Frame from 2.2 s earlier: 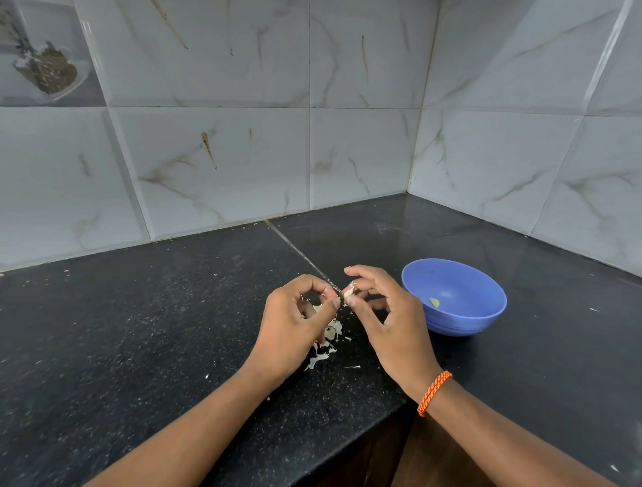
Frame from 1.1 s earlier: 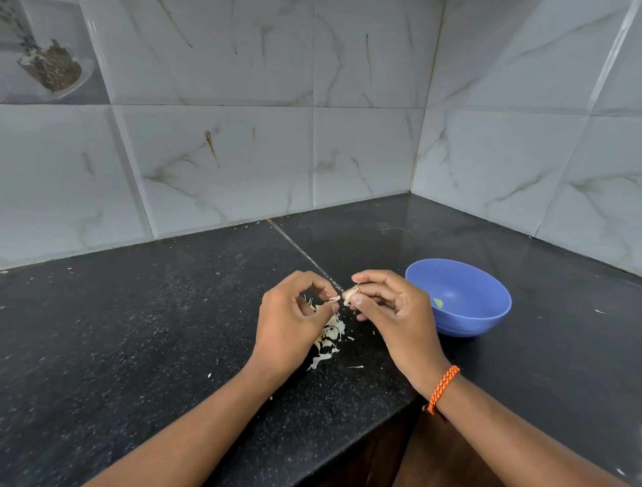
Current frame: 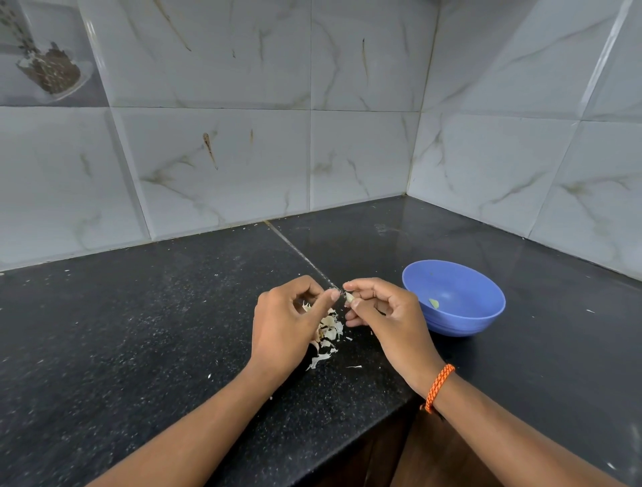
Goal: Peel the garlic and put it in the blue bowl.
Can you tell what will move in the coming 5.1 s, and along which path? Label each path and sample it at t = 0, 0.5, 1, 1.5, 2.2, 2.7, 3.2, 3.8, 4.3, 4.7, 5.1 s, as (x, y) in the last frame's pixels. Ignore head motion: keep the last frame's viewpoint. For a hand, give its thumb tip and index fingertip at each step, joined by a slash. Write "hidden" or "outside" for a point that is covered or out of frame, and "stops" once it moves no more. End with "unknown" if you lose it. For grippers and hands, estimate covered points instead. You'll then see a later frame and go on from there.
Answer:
small pale garlic clove: (349, 298) (349, 302) (352, 312) (359, 299) (346, 303) (342, 303) (338, 305) (339, 304) (342, 306) (340, 295) (343, 296)
left hand: (336, 288)/(325, 307) (334, 300)/(335, 295) (324, 288)/(324, 262) (323, 295)/(333, 288) (343, 304)/(342, 303) (338, 306)/(333, 311) (341, 309)/(330, 317) (335, 310)/(334, 316) (339, 311)/(340, 317) (328, 294)/(334, 295) (338, 304)/(341, 292)
right hand: (356, 299)/(348, 288) (351, 306)/(348, 300) (358, 306)/(348, 309) (376, 295)/(358, 296) (353, 304)/(353, 299) (349, 308)/(346, 295) (348, 304)/(340, 296) (347, 305)/(338, 299) (348, 307)/(336, 303) (351, 294)/(342, 293) (355, 295)/(349, 292)

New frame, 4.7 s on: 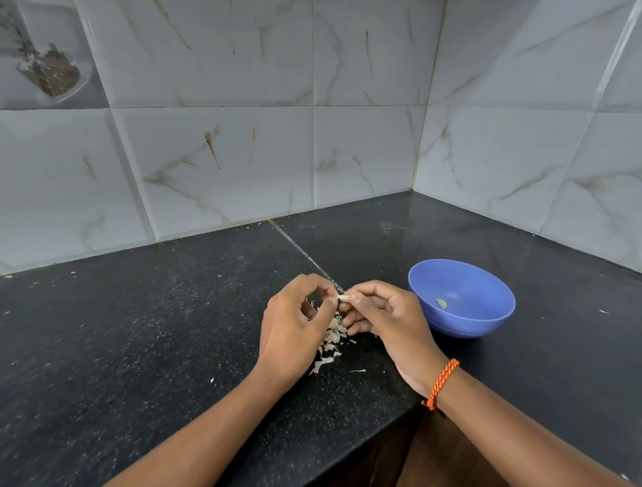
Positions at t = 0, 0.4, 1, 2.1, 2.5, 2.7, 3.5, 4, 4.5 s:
left hand: (331, 297)/(337, 298) (340, 307)/(344, 295) (334, 302)/(334, 308) (342, 301)/(340, 307) (340, 299)/(340, 305) (336, 299)/(338, 306) (340, 310)/(334, 289) (343, 304)/(335, 282) (336, 294)/(327, 276)
right hand: (354, 297)/(345, 296) (358, 298)/(352, 295) (345, 307)/(343, 299) (354, 303)/(349, 293) (352, 305)/(344, 295) (352, 303)/(346, 295) (355, 303)/(351, 296) (352, 303)/(355, 298) (356, 294)/(344, 273)

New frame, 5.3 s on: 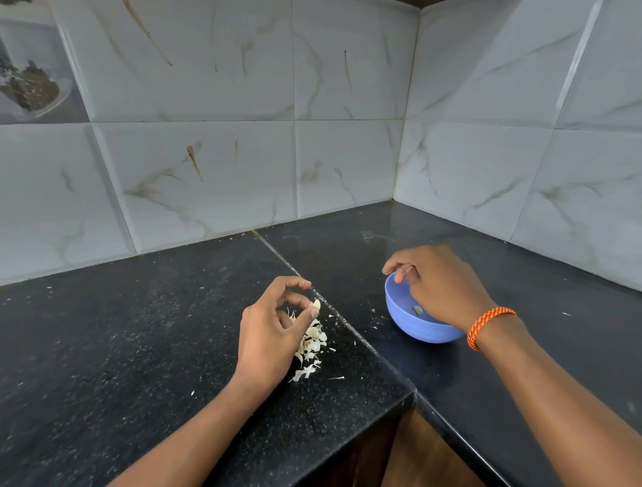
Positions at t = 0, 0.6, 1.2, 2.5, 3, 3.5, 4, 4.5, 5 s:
left hand: (313, 305)/(306, 288) (318, 313)/(309, 282) (317, 313)/(320, 301) (325, 313)/(322, 309) (315, 308)/(318, 299) (314, 309)/(319, 301) (320, 308)/(320, 307) (321, 310)/(324, 306) (319, 308)/(322, 296)
right hand: (417, 271)/(386, 276) (321, 313)/(318, 306) (332, 311)/(325, 299) (326, 313)/(334, 295) (333, 303)/(329, 293) (331, 305)/(328, 298) (331, 308)/(325, 309) (325, 312)/(327, 315) (327, 311)/(330, 316)

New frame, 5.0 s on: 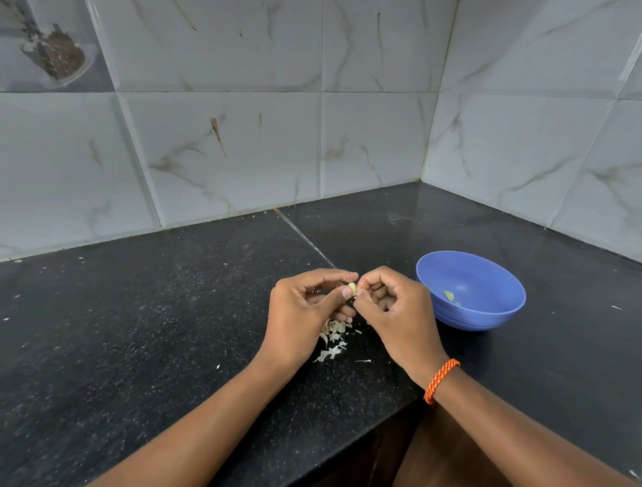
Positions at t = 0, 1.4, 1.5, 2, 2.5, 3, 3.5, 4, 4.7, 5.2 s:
small pale garlic clove: (352, 287) (339, 284) (335, 281) (331, 278) (340, 282) (354, 275) (442, 263) hidden hidden hidden
left hand: (347, 289)/(350, 277) (333, 284)/(337, 270) (330, 282)/(333, 271) (324, 277)/(328, 271) (333, 283)/(335, 277) (335, 287)/(337, 279) (319, 286)/(331, 280) (318, 284)/(332, 275) (307, 313)/(307, 307) (309, 306)/(310, 296)
right hand: (355, 292)/(359, 297) (372, 283)/(359, 287) (364, 284)/(351, 288) (342, 299)/(352, 292) (351, 293)/(346, 270) (360, 274)/(355, 268) (445, 265)/(442, 263) (449, 259)/(416, 267) (320, 316)/(311, 317) (319, 306)/(317, 308)

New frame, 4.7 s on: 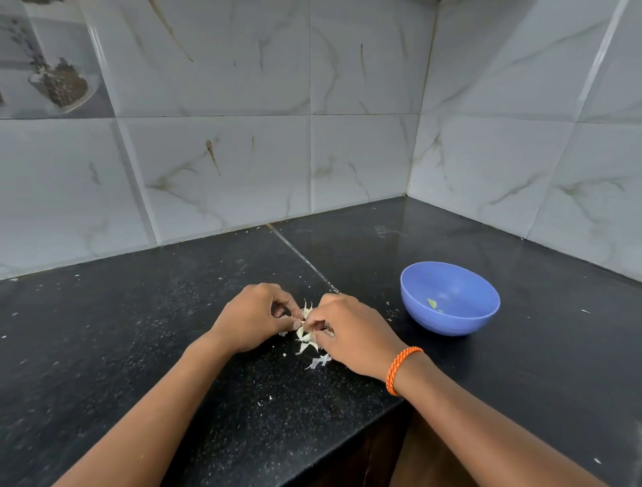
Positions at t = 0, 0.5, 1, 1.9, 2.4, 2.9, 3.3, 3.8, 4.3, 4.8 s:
small pale garlic clove: (302, 323) (306, 321) (335, 318) (336, 302) (339, 302) (342, 303) (346, 302) (352, 301) (346, 305) (339, 308)
left hand: (299, 323)/(299, 318) (301, 317)/(302, 307) (289, 301)/(313, 303) (335, 306)/(331, 307) (334, 303)/(330, 317) (336, 311)/(345, 307) (323, 303)/(334, 300) (317, 303)/(329, 301) (320, 303)/(331, 301) (334, 314)/(338, 299)
right hand: (312, 326)/(303, 327) (310, 316)/(308, 318) (339, 325)/(334, 316) (348, 305)/(339, 291) (346, 303)/(343, 298) (344, 302)/(343, 295) (351, 305)/(345, 294) (354, 293)/(347, 297) (366, 302)/(355, 309) (353, 304)/(334, 292)

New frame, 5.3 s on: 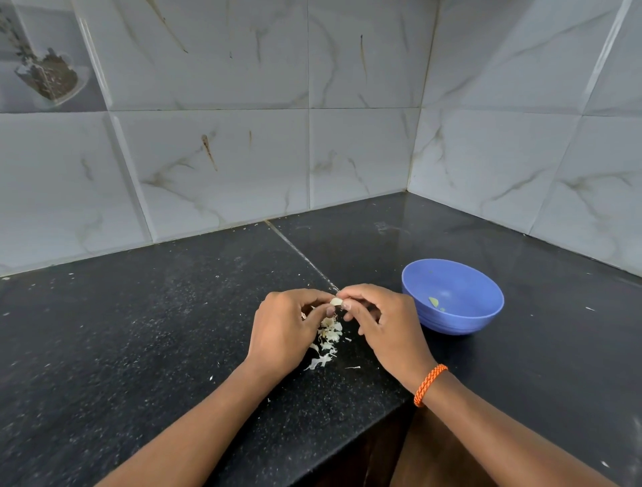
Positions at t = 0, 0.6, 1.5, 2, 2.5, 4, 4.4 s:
left hand: (332, 303)/(340, 301) (326, 304)/(338, 312) (333, 298)/(334, 303) (329, 297)/(332, 298) (329, 303)/(330, 308) (330, 291)/(336, 286) (337, 298)/(331, 300)
right hand: (349, 301)/(341, 294) (351, 298)/(341, 296) (343, 303)/(342, 293) (340, 304)/(341, 294) (341, 303)/(339, 298) (344, 296)/(352, 272) (341, 302)/(344, 271)

